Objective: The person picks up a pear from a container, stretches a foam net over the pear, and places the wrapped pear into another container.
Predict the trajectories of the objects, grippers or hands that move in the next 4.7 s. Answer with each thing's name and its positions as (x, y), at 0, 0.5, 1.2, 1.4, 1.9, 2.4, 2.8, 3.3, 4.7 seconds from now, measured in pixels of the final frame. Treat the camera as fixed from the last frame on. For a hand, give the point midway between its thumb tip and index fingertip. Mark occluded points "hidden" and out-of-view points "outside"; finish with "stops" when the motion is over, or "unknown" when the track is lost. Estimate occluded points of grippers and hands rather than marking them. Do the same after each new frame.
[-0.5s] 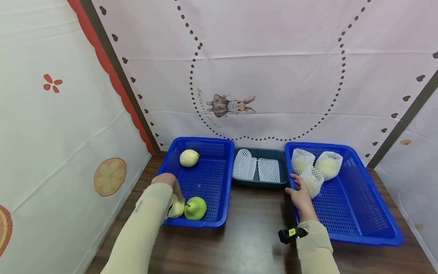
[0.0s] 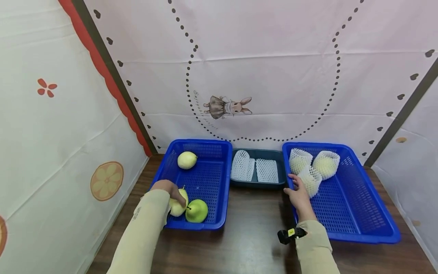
pale yellow pear: (178, 203) (191, 176) (201, 160) (207, 159) (229, 167) (249, 172) (255, 176) (257, 188) (259, 201)
left hand: (171, 196) (184, 173) (194, 157) (199, 157) (221, 165) (240, 169) (247, 173) (249, 186) (250, 197)

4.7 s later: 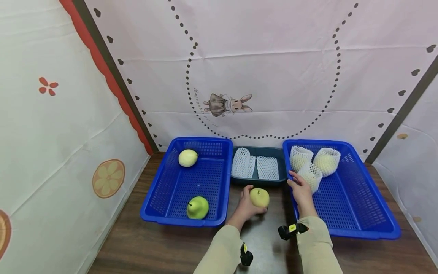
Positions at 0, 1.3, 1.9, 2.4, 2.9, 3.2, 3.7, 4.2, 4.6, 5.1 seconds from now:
white foam net sleeve: (242, 162) (242, 162) (236, 161) (253, 148) (251, 173) (254, 173) (225, 169) (214, 170) stops
left hand: (250, 194) (220, 185) (219, 186) (220, 184) (234, 173) (231, 174) (219, 165) (208, 166) stops
right hand: (280, 175) (240, 151) (240, 163) (254, 147) (255, 165) (260, 163) (250, 168) (249, 188) (248, 197) (252, 190)

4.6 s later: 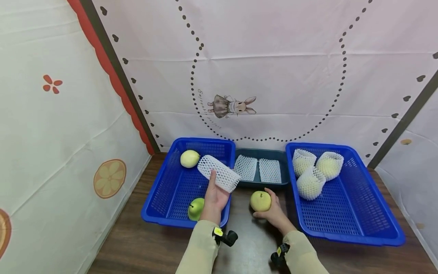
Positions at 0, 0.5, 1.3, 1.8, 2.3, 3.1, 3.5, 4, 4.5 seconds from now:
pale yellow pear: (261, 201) (263, 194) (251, 191) (249, 189) (249, 184) (249, 179) (248, 178) (248, 175) (246, 174)
white foam net sleeve: (219, 173) (218, 173) (223, 171) (228, 169) (242, 173) (249, 172) (249, 171) (248, 170) (246, 169)
left hand: (208, 167) (210, 167) (212, 167) (221, 169) (235, 176) (238, 178) (238, 177) (236, 176) (234, 176)
right hand: (250, 199) (254, 193) (246, 187) (244, 185) (247, 175) (247, 174) (247, 173) (248, 172) (243, 167)

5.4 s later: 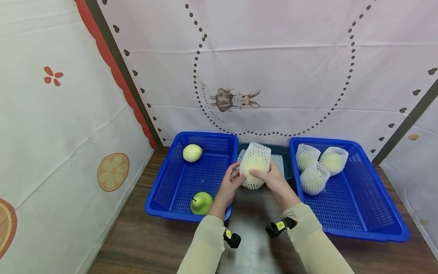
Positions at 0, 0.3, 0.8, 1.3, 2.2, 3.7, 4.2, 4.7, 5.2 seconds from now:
pale yellow pear: (255, 168) (266, 161) (316, 155) (356, 163) (343, 180) (341, 186) stops
white foam net sleeve: (255, 165) (267, 159) (318, 152) (358, 162) (344, 178) (341, 185) stops
left hand: (235, 166) (235, 168) (235, 168) (234, 167) (233, 167) (233, 167) (234, 168) (190, 122) (188, 154)
right hand: (247, 162) (259, 157) (307, 149) (345, 158) (335, 177) (333, 156) (287, 175) (286, 178) unknown

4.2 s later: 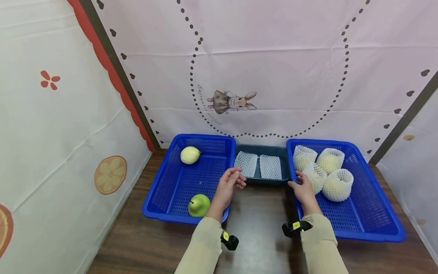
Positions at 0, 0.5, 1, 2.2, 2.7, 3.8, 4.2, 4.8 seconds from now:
pale yellow pear: (190, 155) (190, 155) (192, 157) (204, 153) (217, 153) (250, 172) (257, 177) (263, 186)
left hand: (231, 169) (187, 124) (186, 156) (200, 151) (213, 150) (243, 166) (250, 172) (256, 181)

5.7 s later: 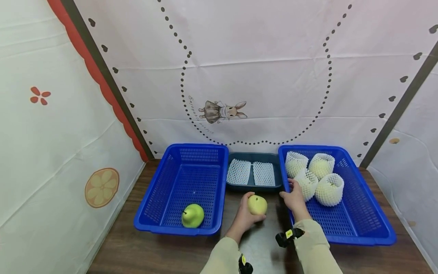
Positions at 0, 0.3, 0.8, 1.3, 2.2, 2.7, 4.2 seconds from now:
white foam net sleeve: (264, 174) (264, 174) (264, 174) (264, 174) (255, 166) (247, 193) (245, 186)
left hand: (250, 202) (250, 202) (218, 186) (213, 200) (215, 197) (234, 184) (225, 184)

